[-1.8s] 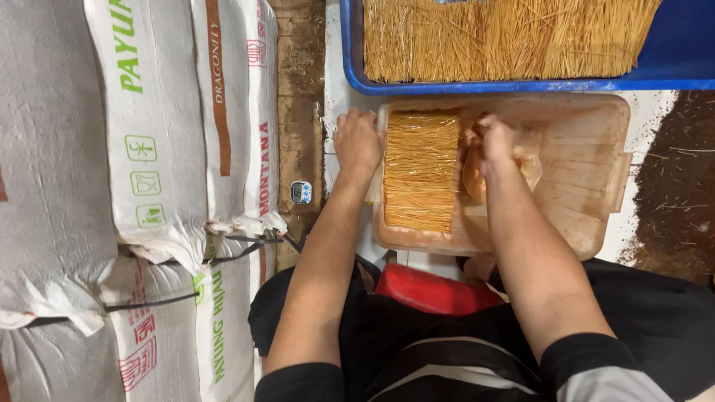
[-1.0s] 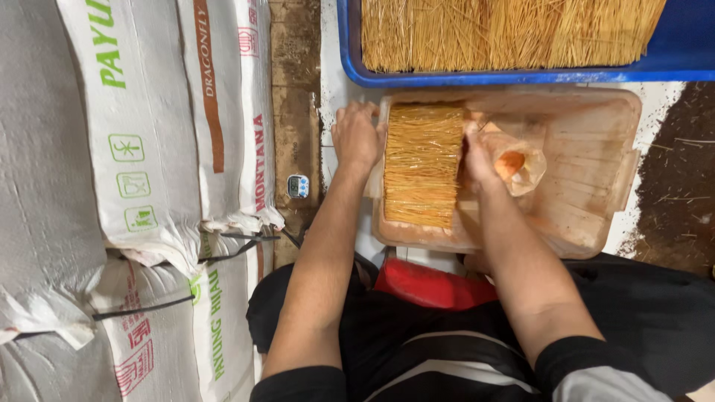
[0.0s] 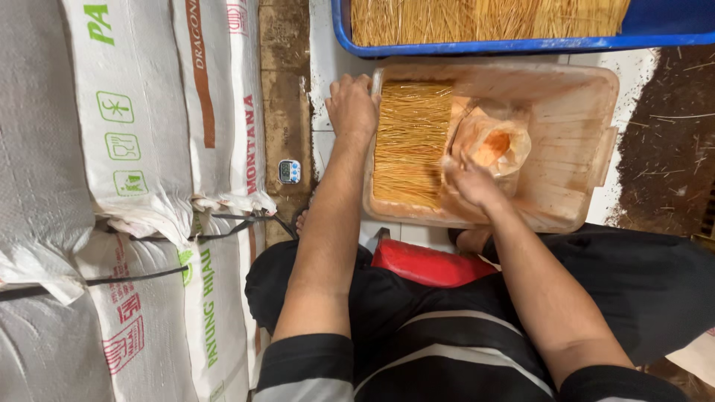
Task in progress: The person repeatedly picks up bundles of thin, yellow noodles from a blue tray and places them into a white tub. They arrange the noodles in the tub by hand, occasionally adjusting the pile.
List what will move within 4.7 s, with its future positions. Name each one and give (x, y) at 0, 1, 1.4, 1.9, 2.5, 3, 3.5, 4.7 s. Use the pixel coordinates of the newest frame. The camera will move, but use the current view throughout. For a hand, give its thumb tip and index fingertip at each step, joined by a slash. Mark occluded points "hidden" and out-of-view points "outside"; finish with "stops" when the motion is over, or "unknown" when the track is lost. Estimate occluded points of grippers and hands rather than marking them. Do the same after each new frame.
plastic bag of orange seasoning powder: (493, 142) (483, 142) (467, 141) stops
left hand: (381, 99)/(369, 83) (383, 118)/(383, 109) (386, 125)/(392, 122) (382, 125)/(389, 126) (383, 127)/(384, 125) (489, 259)/(500, 245) (504, 225)/(511, 211) (367, 133)/(382, 119)
right hand: (440, 163)/(456, 158) (467, 150)/(470, 136) (442, 175)/(433, 173) (435, 157)/(434, 155) (416, 171)/(411, 166) (402, 185)/(403, 185) (381, 187)/(376, 184) (405, 152)/(405, 153)

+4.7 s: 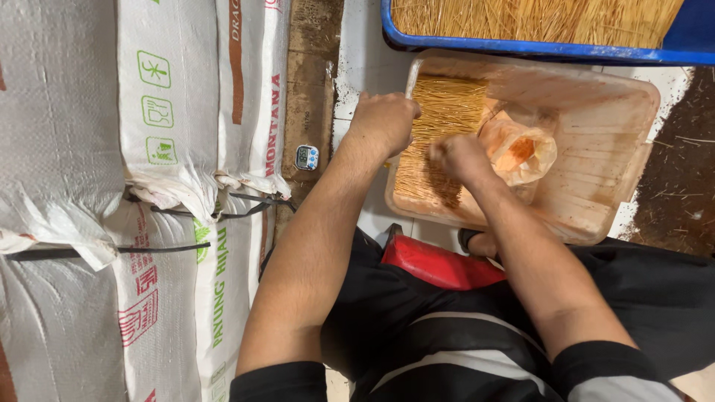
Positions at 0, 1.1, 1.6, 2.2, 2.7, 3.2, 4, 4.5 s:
plastic bag of orange seasoning powder: (518, 148) (518, 148) (519, 143) (494, 146) stops
right hand: (431, 152)/(430, 153) (514, 151)/(514, 147) (493, 160)/(503, 151) (496, 113)/(490, 106) (478, 117)/(475, 110) (472, 109)/(469, 109) (441, 99)/(446, 90) (423, 142)/(434, 138)

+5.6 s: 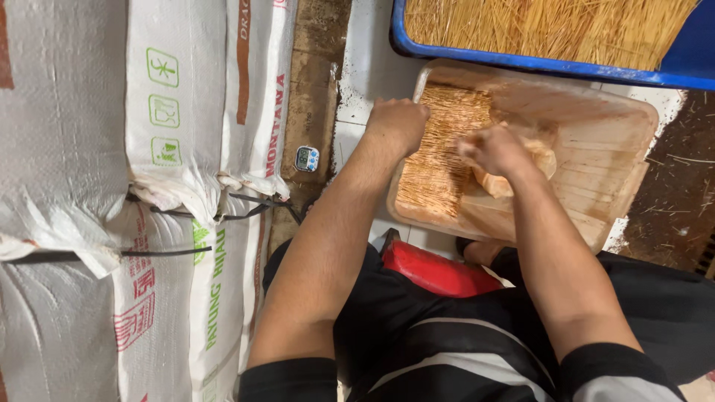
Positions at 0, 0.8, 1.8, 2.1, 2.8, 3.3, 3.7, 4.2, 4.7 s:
right hand: (474, 144)/(468, 137) (491, 171)/(497, 163) (438, 164)/(436, 158) (430, 160)/(432, 159) (450, 189)/(438, 177) (424, 199)/(432, 169) (423, 202)/(429, 172) (427, 202)/(426, 170) (426, 191)/(422, 170)

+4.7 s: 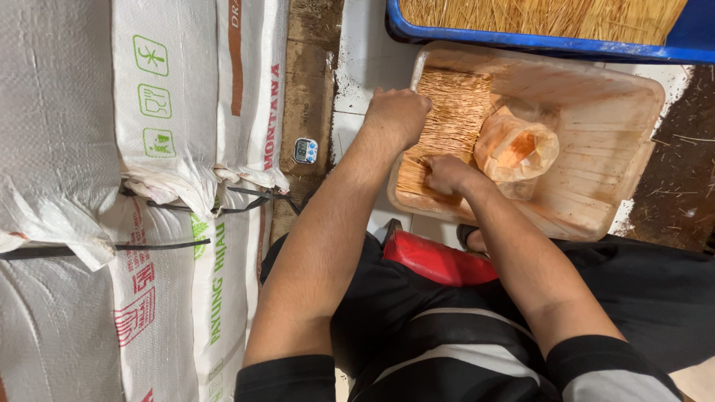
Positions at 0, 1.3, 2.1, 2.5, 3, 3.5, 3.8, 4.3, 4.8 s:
right hand: (427, 181)/(422, 160) (426, 198)/(426, 157) (428, 183)/(426, 164) (427, 197)/(425, 162) (430, 178)/(424, 155) (470, 152)/(468, 152) (482, 148)/(473, 162) (485, 168)/(483, 174) (498, 165)/(502, 160)

